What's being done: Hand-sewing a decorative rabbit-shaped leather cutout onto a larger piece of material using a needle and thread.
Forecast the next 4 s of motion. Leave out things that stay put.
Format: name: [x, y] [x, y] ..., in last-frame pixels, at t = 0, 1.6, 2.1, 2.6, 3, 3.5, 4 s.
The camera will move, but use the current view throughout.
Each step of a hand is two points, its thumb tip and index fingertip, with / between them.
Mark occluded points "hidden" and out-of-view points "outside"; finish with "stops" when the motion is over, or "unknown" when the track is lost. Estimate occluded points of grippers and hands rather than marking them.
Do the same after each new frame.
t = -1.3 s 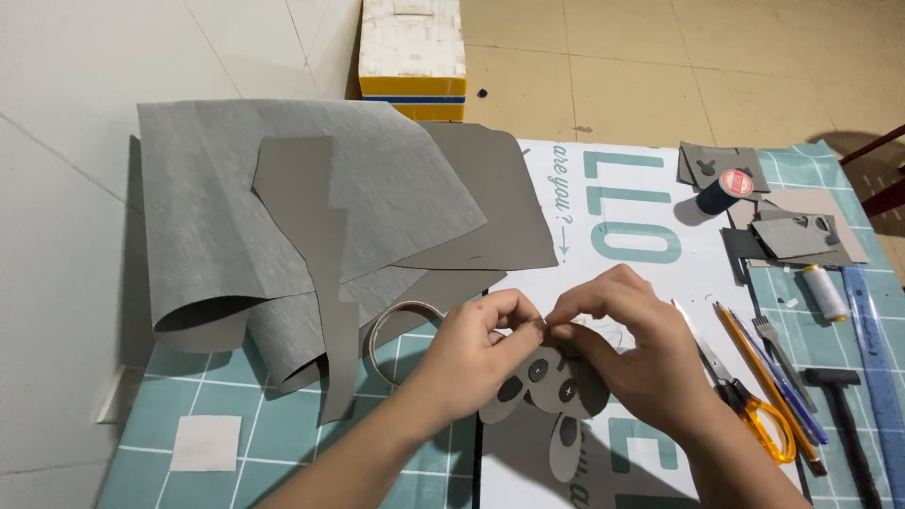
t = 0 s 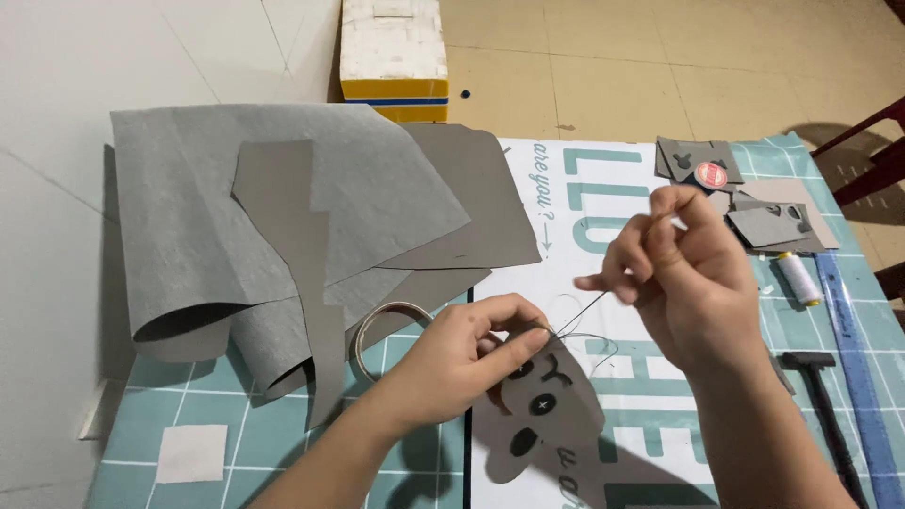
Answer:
gray rabbit-shaped leather cutout: [544, 399] [510, 411] [501, 415] [560, 388] [563, 412] [566, 413] [547, 384]
needle with black thread: [594, 303] hidden hidden [647, 366] [582, 388] [565, 385] hidden
left hand: [543, 335]/[541, 349] [524, 363]/[536, 376] [524, 368]/[529, 379] [535, 368]/[548, 359] [537, 385]/[552, 373] [542, 388]/[552, 377] [533, 340]/[536, 345]

